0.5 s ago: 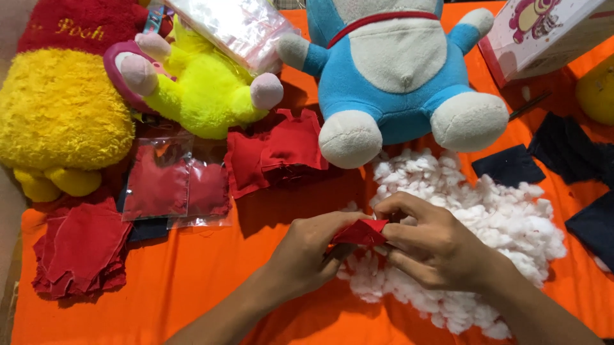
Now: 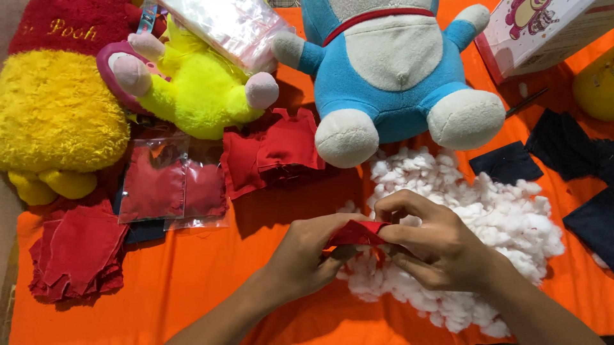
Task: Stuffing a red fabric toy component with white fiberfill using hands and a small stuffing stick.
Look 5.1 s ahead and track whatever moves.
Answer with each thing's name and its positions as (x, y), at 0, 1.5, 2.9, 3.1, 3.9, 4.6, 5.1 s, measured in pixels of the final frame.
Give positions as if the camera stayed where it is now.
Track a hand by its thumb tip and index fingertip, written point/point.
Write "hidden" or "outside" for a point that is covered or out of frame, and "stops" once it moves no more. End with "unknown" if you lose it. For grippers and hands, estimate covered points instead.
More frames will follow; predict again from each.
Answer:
red fabric pouch: (357, 233) (362, 232) (363, 239) (364, 239) (364, 240) (367, 245) (361, 230)
small white fiberfill tuft: hidden hidden (373, 217) (376, 216) (414, 184) (407, 182) (399, 199)
left hand: (361, 243)/(368, 221) (363, 242)/(367, 221) (363, 249)/(371, 225) (361, 250)/(371, 222) (365, 249)/(373, 223) (367, 254)/(379, 227) (359, 236)/(364, 217)
right hand: (386, 248)/(379, 235) (379, 238)/(382, 211) (380, 242)/(378, 211) (378, 235)/(379, 205) (417, 186)/(409, 174) (405, 192)/(403, 172) (404, 212)/(400, 199)

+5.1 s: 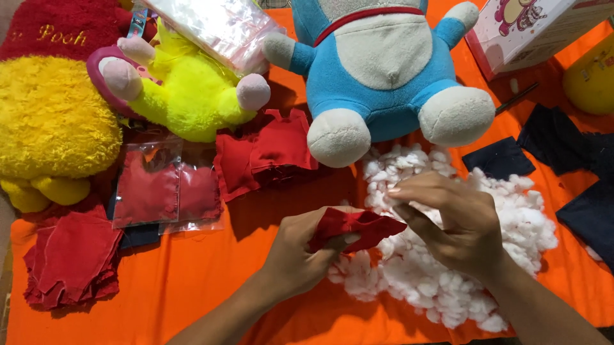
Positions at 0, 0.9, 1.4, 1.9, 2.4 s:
red fabric pouch: (355, 228) (349, 230) (351, 232) (347, 233) (345, 218)
left hand: (354, 234)/(359, 215) (357, 240)/(361, 214) (360, 241)/(363, 215) (352, 242)/(361, 218) (347, 228)/(346, 214)
right hand: (398, 209)/(393, 196) (375, 245)/(369, 232) (374, 241)/(371, 224) (377, 242)/(371, 226) (365, 232)/(362, 225)

